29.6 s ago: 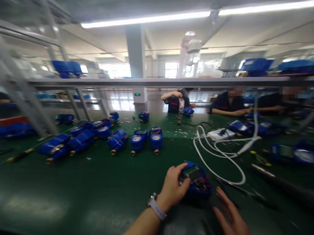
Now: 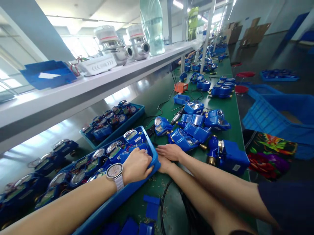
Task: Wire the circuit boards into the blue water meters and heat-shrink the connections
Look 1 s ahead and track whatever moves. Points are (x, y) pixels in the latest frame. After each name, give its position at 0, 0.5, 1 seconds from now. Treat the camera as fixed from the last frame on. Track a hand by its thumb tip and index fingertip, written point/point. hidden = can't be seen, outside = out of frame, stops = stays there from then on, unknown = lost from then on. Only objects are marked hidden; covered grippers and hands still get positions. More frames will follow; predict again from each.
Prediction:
blue plastic tray of water meters: (98, 178) (104, 170) (101, 184)
left hand: (154, 166)/(147, 166) (154, 169)/(149, 167) (162, 169)/(159, 166)

